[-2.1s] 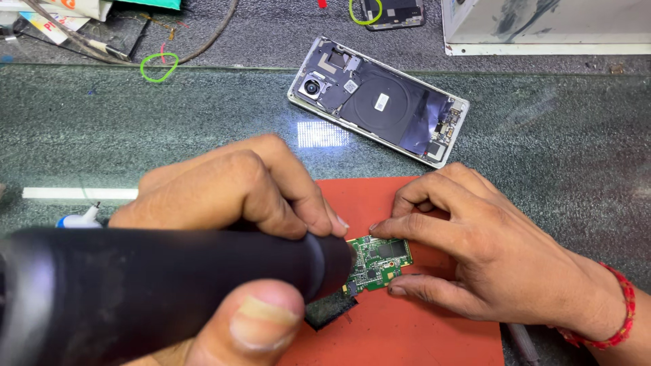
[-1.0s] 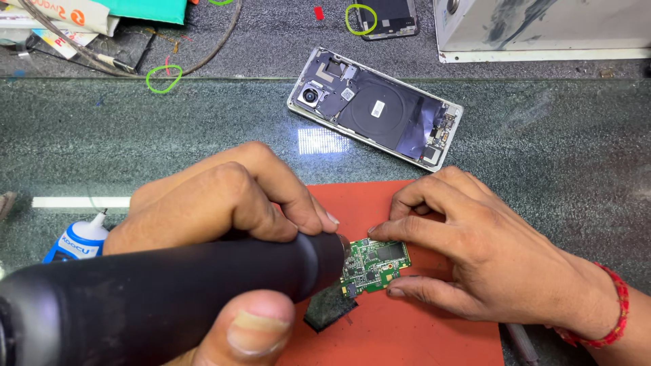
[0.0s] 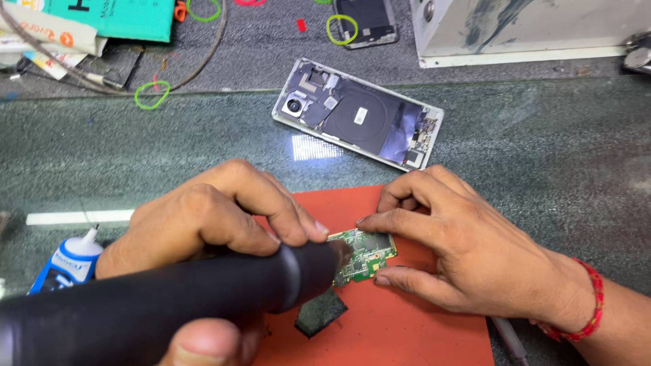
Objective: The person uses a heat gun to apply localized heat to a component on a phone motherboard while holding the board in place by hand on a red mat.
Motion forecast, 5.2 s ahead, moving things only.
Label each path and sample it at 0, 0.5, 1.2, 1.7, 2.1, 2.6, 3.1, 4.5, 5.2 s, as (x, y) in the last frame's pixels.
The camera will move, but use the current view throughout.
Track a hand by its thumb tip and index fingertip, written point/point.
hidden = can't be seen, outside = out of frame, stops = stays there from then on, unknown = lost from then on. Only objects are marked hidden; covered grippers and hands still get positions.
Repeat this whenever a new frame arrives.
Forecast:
black heat gun with ribbed hose: (173, 300) (169, 223) (294, 138) (292, 224) (277, 205) (273, 199) (272, 199) (270, 208) (271, 212)
left hand: (237, 317)/(262, 255) (79, 226)/(238, 239) (246, 84)/(333, 174) (153, 288)/(340, 221) (126, 225)/(309, 206) (175, 236)/(313, 191) (156, 233)/(312, 195) (147, 259)/(308, 203) (176, 296)/(316, 212)
right hand: (380, 284)/(368, 228) (381, 292)/(366, 234) (383, 295)/(368, 234) (401, 277)/(388, 218) (393, 294)/(370, 231) (386, 288)/(365, 233) (383, 288)/(366, 229) (382, 286)/(369, 229) (383, 286)/(371, 231)

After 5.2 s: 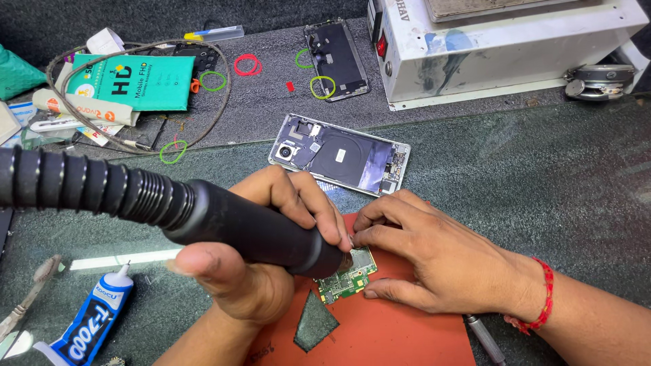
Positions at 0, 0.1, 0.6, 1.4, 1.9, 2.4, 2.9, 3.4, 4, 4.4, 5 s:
black heat gun with ribbed hose: (254, 229) (253, 227) (254, 225) (245, 228) (242, 223) (243, 219) (249, 224) (245, 225) (247, 230) (248, 234) (255, 241)
left hand: (184, 273)/(299, 232) (182, 269)/(297, 225) (181, 266)/(294, 225) (171, 271)/(289, 223) (170, 263)/(284, 222) (165, 248)/(285, 227) (171, 262)/(288, 229) (161, 264)/(287, 228) (176, 274)/(293, 239) (177, 277)/(299, 249) (186, 288)/(302, 251)

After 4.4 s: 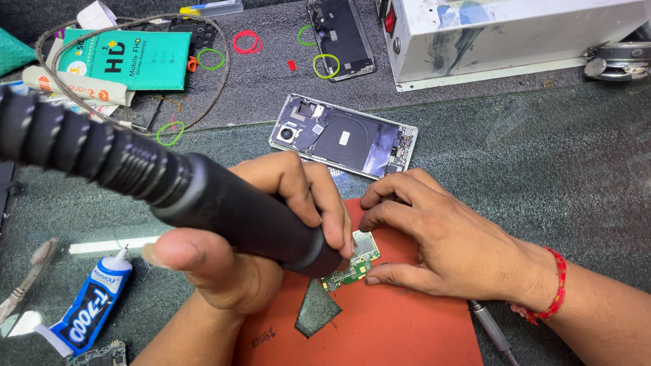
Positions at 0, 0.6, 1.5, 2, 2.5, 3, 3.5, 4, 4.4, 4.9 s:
black heat gun with ribbed hose: (244, 217) (252, 225) (242, 221) (243, 225) (259, 233) (249, 227) (214, 213) (215, 221) (245, 225) (230, 221)
left hand: (162, 262)/(300, 234) (172, 273)/(303, 236) (163, 286)/(293, 229) (158, 298)/(297, 229) (176, 302)/(309, 235) (173, 294)/(305, 225) (103, 242)/(279, 208) (106, 280)/(272, 201) (157, 250)/(295, 195) (151, 262)/(293, 188)

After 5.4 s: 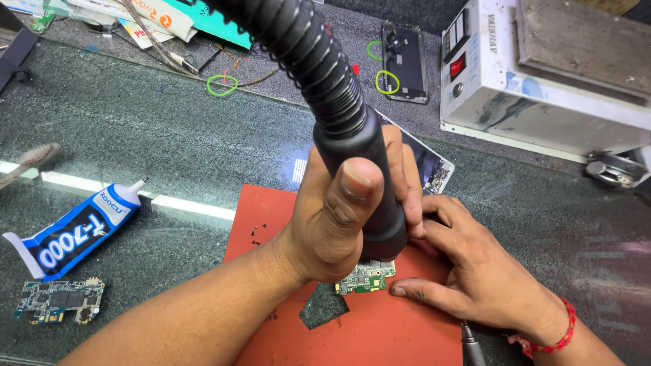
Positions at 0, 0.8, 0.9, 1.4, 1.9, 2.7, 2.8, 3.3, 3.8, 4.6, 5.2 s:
black heat gun with ribbed hose: (368, 183) (380, 192) (376, 190) (373, 186) (383, 194) (377, 177) (374, 170) (370, 164) (383, 174) (389, 175) (396, 178)
left hand: (360, 184)/(388, 205) (366, 192)/(390, 209) (370, 193)/(393, 208) (362, 208)/(397, 202) (401, 208)/(403, 225) (385, 196)/(403, 213) (381, 196)/(399, 213) (375, 191)/(396, 196) (376, 175)/(386, 197) (398, 178)/(388, 194) (399, 185)/(392, 199)
right hand: (398, 293)/(402, 237) (393, 282)/(410, 252) (397, 283)/(407, 249) (394, 288)/(409, 238) (397, 286)/(400, 243) stops

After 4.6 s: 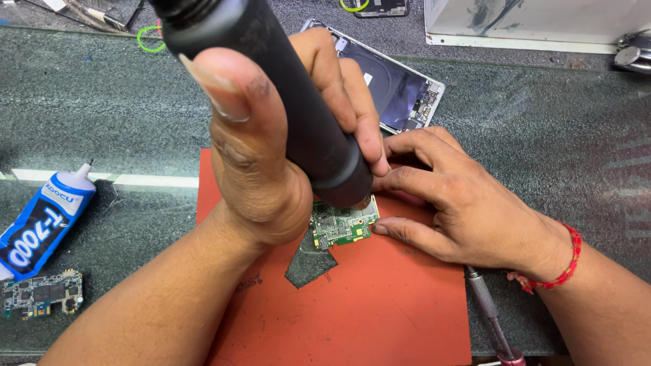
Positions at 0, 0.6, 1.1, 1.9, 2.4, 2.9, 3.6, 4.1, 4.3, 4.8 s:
black heat gun with ribbed hose: (295, 107) (305, 109) (304, 109) (310, 114) (307, 111) (304, 116) (291, 113) (306, 122) (297, 116) (310, 141)
right hand: (380, 233)/(375, 189) (382, 233)/(378, 191) (381, 234)/(372, 189) (382, 236)/(380, 193) (379, 236)/(377, 192) (380, 237)/(389, 204) (380, 236)/(390, 201) (387, 241)/(383, 209) stops

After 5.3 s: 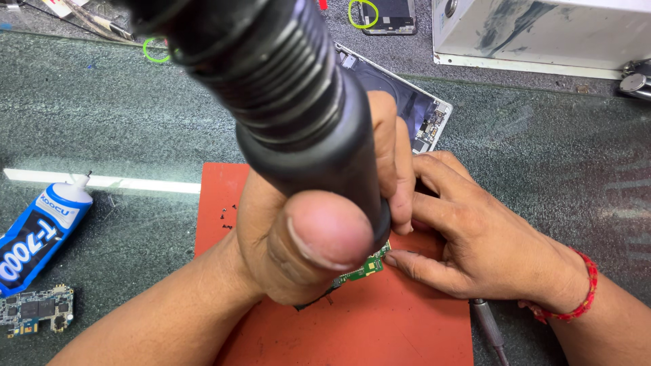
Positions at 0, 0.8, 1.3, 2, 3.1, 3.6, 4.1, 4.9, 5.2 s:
left hand: (360, 149)/(356, 190) (345, 225)/(359, 205) (355, 197)/(357, 193) (360, 242)/(372, 204) (400, 170)/(351, 206) (376, 231)/(367, 206) (363, 213)/(361, 200) (367, 233)/(366, 198) (362, 150)/(347, 187)
right hand: (392, 262)/(387, 223) (392, 260)/(388, 217) (393, 260)/(388, 224) (393, 261)/(397, 234) (394, 260)/(387, 226) (394, 259)/(390, 214) (395, 259)/(398, 233) (398, 259)/(397, 229) (396, 259)/(393, 218)

